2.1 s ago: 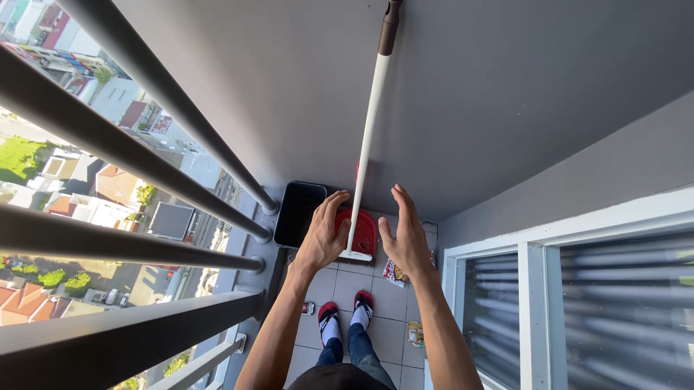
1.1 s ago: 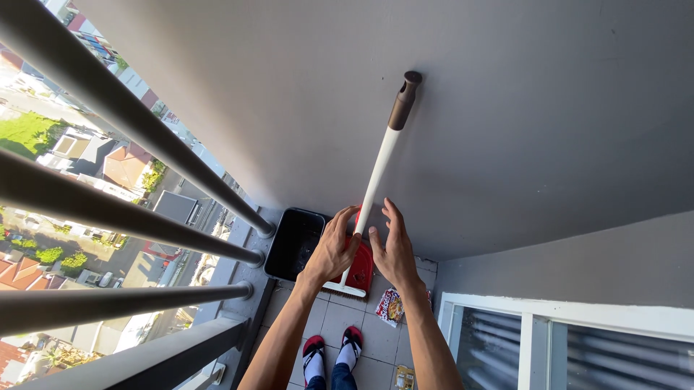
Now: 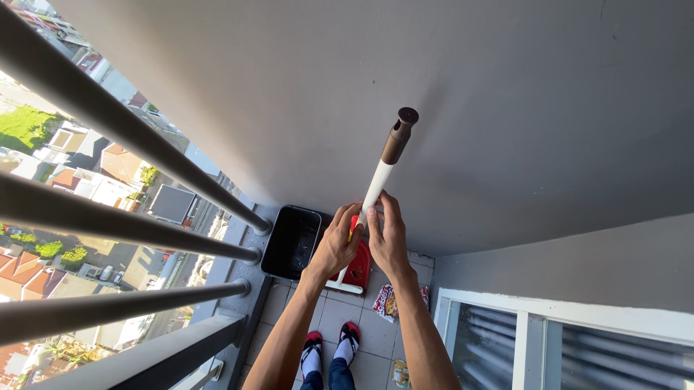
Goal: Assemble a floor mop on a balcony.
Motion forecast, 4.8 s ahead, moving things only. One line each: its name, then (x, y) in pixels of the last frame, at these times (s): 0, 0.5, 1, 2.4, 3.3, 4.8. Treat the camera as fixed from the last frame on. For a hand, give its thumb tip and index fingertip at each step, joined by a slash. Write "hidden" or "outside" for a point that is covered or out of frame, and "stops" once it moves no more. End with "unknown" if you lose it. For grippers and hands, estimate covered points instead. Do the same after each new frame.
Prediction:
white broom with brown grip: (371, 199) (369, 239) (361, 272) (383, 346) outside outside
left hand: (362, 226)/(363, 204) (363, 265)/(360, 244) (355, 301)/(355, 279) (376, 383)/(377, 360) outside outside
right hand: (371, 208)/(374, 188) (365, 252)/(366, 234) (350, 295)/(353, 270) outside/(379, 363) outside outside

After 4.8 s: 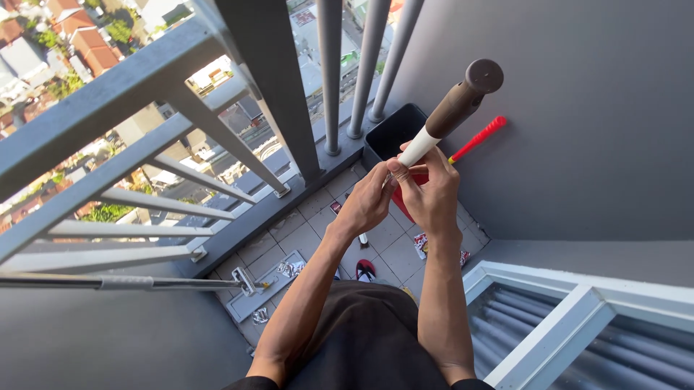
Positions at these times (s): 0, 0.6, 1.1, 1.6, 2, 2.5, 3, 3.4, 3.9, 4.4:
white broom with brown grip: (402, 163) (390, 172) (386, 174) (361, 175) (347, 177) (336, 185) (341, 181) (364, 182) (383, 184) (391, 187)
left hand: (396, 180)/(399, 162) (390, 191)/(388, 164) (385, 191)/(384, 167) (357, 192)/(357, 169) (344, 196)/(343, 168) (333, 202)/(332, 176) (340, 195)/(337, 172) (361, 194)/(359, 175) (379, 199)/(376, 175) (387, 199)/(386, 176)
right hand: (389, 167)/(404, 151) (378, 181)/(388, 162) (376, 187)/(386, 166) (347, 178)/(356, 167) (334, 178)/(341, 164) (324, 187)/(327, 176) (336, 174)/(338, 155) (365, 171)/(370, 159) (388, 175)/(392, 163) (399, 179)/(402, 166)

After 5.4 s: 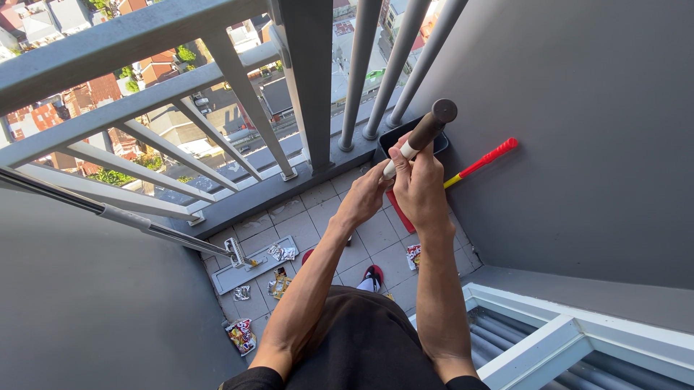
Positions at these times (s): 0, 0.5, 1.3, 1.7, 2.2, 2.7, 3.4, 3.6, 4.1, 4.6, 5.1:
white broom with brown grip: (393, 168) (392, 168) (395, 168) (399, 169) (405, 170) (406, 172) (405, 168) (402, 166) (401, 169) (410, 172) (421, 175)
left hand: (390, 183)/(393, 159) (387, 183)/(391, 160) (387, 182)/(393, 161) (392, 183)/(397, 161) (401, 185)/(402, 162) (404, 186)/(407, 164) (398, 183)/(400, 158) (390, 185)/(399, 160) (390, 185)/(398, 163) (402, 184)/(405, 164) (413, 185)/(416, 166)
right hand: (393, 151)/(399, 139) (399, 151)/(403, 142) (404, 154)/(408, 148) (407, 154)/(411, 148) (410, 155)/(414, 150) (408, 157)/(413, 150) (414, 151)/(416, 150) (413, 151)/(415, 147) (410, 155)/(414, 150) (419, 158)/(423, 153) (430, 159)/(436, 153)

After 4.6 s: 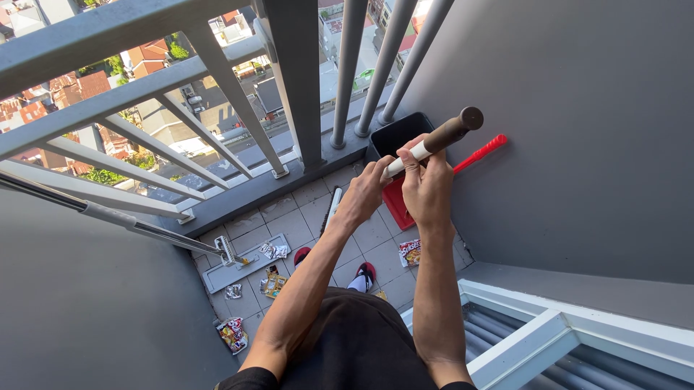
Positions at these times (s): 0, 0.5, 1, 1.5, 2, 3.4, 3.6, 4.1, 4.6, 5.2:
white broom with brown grip: (396, 167) (406, 170) (410, 171) (409, 169) (393, 164) (444, 159) (453, 159) (468, 161) (466, 161) (442, 167)
left hand: (389, 180)/(392, 159) (400, 181)/(403, 161) (406, 181)/(410, 160) (401, 182)/(408, 160) (384, 178)/(391, 155) (429, 172)/(434, 150) (438, 173)/(443, 151) (450, 175)/(455, 151) (449, 174)/(456, 152) (429, 179)/(433, 157)
right hand: (403, 152)/(408, 147) (414, 153)/(420, 147) (416, 151)/(422, 145) (416, 149)/(423, 144) (405, 146)/(412, 141) (460, 138)/(466, 135) (473, 139)/(476, 139) (486, 142)/(490, 140) (483, 142)/(488, 139) (460, 148)/(462, 147)

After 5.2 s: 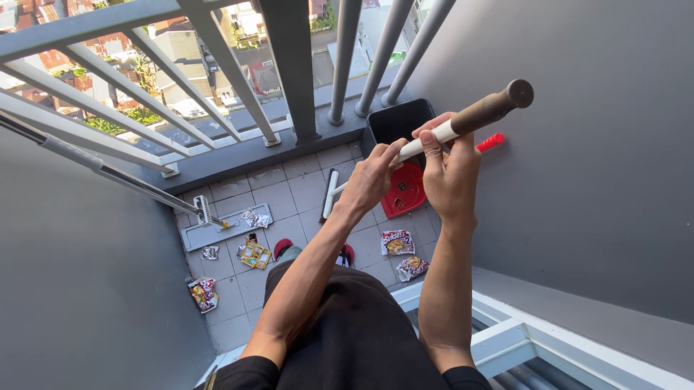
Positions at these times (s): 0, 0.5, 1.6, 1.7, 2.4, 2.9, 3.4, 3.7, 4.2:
white broom with brown grip: (409, 151) (363, 147) (353, 158) (352, 159) (332, 167) (312, 168) (313, 152) (330, 143) (363, 128)
left hand: (399, 164)/(406, 140) (355, 161)/(362, 137) (355, 170)/(358, 147) (355, 170)/(358, 148) (336, 177)/(341, 153) (312, 185)/(322, 156) (316, 164)/(321, 142) (329, 156)/(337, 132) (357, 145)/(366, 121)
right hand: (423, 130)/(427, 130) (370, 125)/(373, 124) (349, 137)/(355, 137) (345, 138)/(352, 138) (325, 149)/(331, 149) (306, 153)/(311, 153) (305, 130)/(312, 132) (328, 121)/(334, 119) (364, 101)/(370, 100)

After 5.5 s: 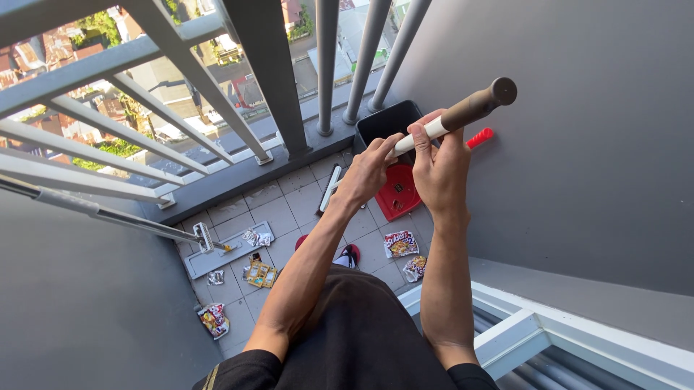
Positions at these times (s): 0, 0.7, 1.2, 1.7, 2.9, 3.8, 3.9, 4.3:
white broom with brown grip: (404, 145) (409, 151) (423, 159) (431, 169) (420, 176) (421, 163) (425, 160) (439, 157)
left hand: (390, 160)/(403, 134) (396, 162)/(409, 141) (407, 172)/(422, 151) (415, 180)/(432, 159) (406, 187)/(423, 167) (404, 177)/(417, 158) (407, 175)/(420, 155) (421, 169)/(435, 150)
right hand: (414, 127)/(422, 122) (423, 132)/(428, 130) (439, 143)/(448, 140) (449, 151)/(458, 148) (437, 156)/(441, 156) (439, 143)/(442, 142) (445, 138)/(447, 139) (461, 134)/(462, 136)

